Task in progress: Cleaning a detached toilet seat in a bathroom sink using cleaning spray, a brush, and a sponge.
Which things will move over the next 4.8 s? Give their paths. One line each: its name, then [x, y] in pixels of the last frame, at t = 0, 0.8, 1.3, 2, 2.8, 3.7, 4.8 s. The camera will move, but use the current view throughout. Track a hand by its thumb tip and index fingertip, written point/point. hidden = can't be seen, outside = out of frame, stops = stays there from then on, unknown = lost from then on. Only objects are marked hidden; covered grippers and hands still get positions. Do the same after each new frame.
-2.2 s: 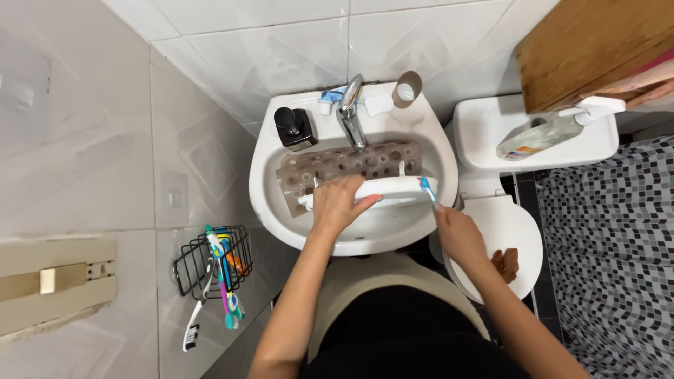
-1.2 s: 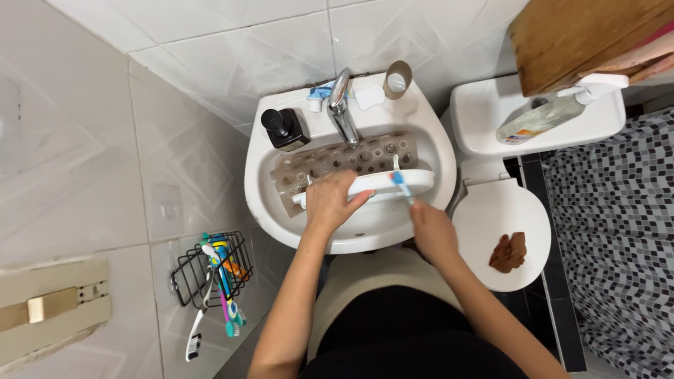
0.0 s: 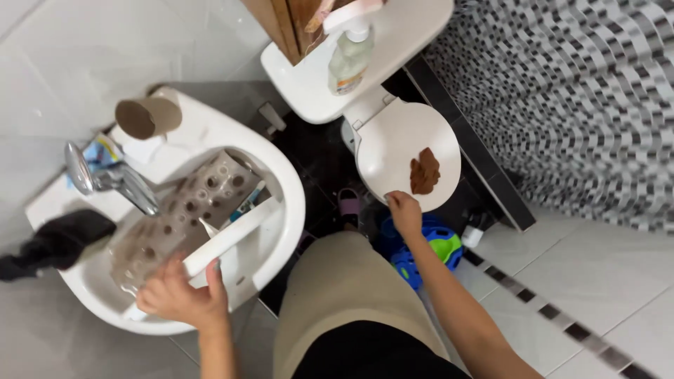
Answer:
white plastic toilet seat: [216, 251] [160, 329] [138, 318] [120, 323] [155, 318] [204, 254] [209, 253]
dark red sponge: hidden hidden hidden hidden [173, 212] [236, 151] [207, 225]
translucent brown suction mat: [181, 219] [181, 219] [187, 207] [187, 224] [242, 215] stops
left hand: [213, 258]/[181, 256] outside outside outside outside [250, 298]/[243, 298] [170, 216]/[187, 213]
right hand: [389, 196]/[389, 194] [255, 210]/[237, 197] [228, 206]/[199, 188] [240, 239]/[229, 218] [186, 194]/[179, 175] [246, 145]/[257, 139] [239, 201]/[227, 201]

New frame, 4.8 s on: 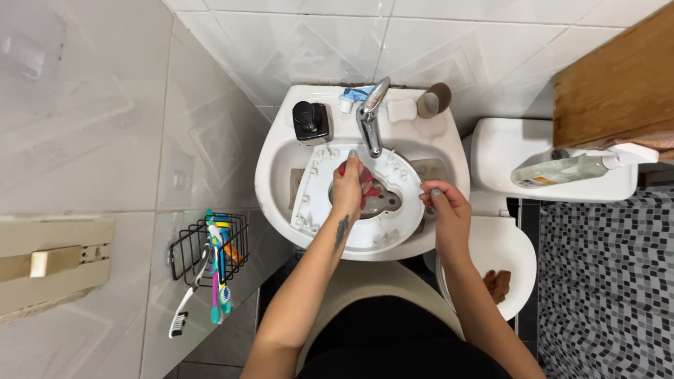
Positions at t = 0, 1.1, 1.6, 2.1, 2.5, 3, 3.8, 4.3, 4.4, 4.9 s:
dark red sponge: [364, 184] [332, 145] [338, 135] [333, 141] [333, 141] [331, 144] [333, 145] [335, 136] stops
left hand: [352, 157]/[360, 165] [313, 125]/[328, 122] [314, 119]/[327, 115] [311, 120]/[323, 118] [310, 121]/[323, 116] [308, 123]/[324, 120] [307, 122]/[324, 117] [310, 113]/[325, 113] stops
right hand: [435, 192]/[426, 184] [292, 87]/[302, 96] [297, 89]/[287, 79] [293, 91]/[285, 101] [299, 95]/[293, 105] [296, 97]/[284, 95] [291, 97]/[286, 105] [305, 108]/[314, 96] [303, 105]/[310, 96] [298, 93]/[296, 103]

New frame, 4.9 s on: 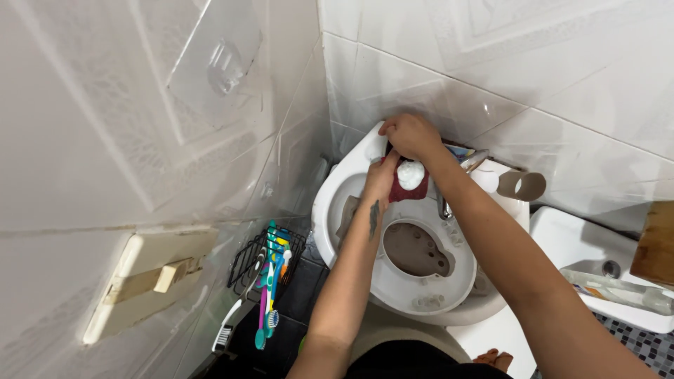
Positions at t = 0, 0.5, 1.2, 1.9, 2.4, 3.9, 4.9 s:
white plastic toilet seat: [418, 256] [418, 256] [417, 248] [471, 231] [454, 232] [457, 236] [464, 255]
dark red sponge: [409, 181] [400, 205] [502, 260] [474, 240] [471, 232] [498, 208] [516, 238]
left hand: [397, 148]/[405, 155] [385, 176]/[399, 177] [417, 317]/[438, 265] [433, 265]/[442, 216] [421, 261]/[433, 218] [423, 264]/[424, 245] [425, 268]/[444, 239]
right hand: [391, 129]/[382, 135] [461, 150]/[450, 139] [534, 270]/[507, 239] [458, 249]/[489, 231] [465, 242]/[478, 224] [496, 202]/[495, 207] [501, 243]/[510, 240]

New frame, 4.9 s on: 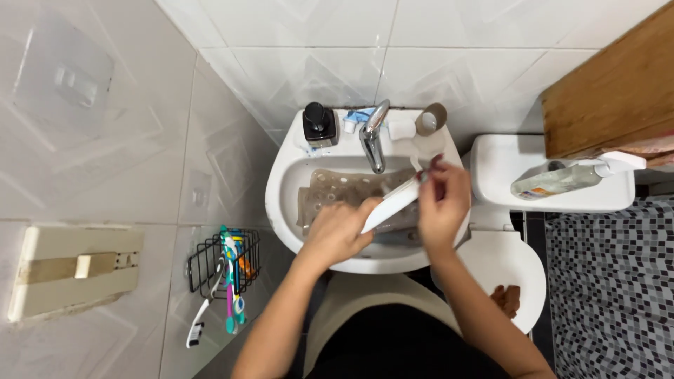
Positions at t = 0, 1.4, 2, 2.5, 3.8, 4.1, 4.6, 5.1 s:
white plastic toilet seat: [392, 205] [397, 209] [394, 210] [397, 207] [389, 206] [378, 211] [376, 211] [393, 204]
dark red sponge: [434, 174] [433, 188] [418, 190] [433, 184] [399, 197] [402, 193] [415, 177] [359, 215]
left hand: [373, 232]/[380, 200] [379, 231]/[386, 208] [379, 227]/[386, 207] [379, 227]/[389, 206] [367, 236]/[370, 209] [358, 233]/[364, 209] [355, 235]/[363, 211] [354, 239]/[361, 217]
right hand: [424, 183]/[429, 178] [434, 189]/[430, 186] [413, 212]/[412, 199] [429, 200]/[426, 188] [389, 221]/[386, 206] [391, 215]/[389, 204] [408, 198]/[404, 189] [354, 243]/[350, 233]

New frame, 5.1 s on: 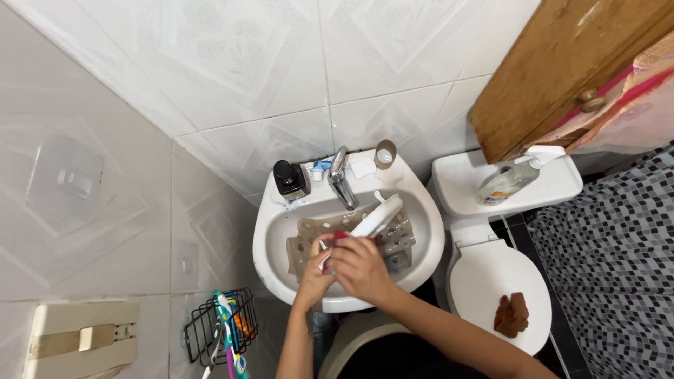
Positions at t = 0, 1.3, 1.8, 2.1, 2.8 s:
white plastic toilet seat: [366, 227] [350, 236] [359, 240] [352, 224] [356, 230]
dark red sponge: [335, 244] [365, 214] [397, 228] [398, 229] [407, 213]
left hand: [340, 269]/[341, 247] [338, 266]/[338, 241] [339, 275]/[340, 249] [323, 271]/[319, 246] [317, 280]/[317, 250]
right hand: [337, 272]/[331, 263] [362, 241]/[352, 228] [406, 209]/[398, 202] [414, 212]/[398, 207] [391, 220]/[409, 188]

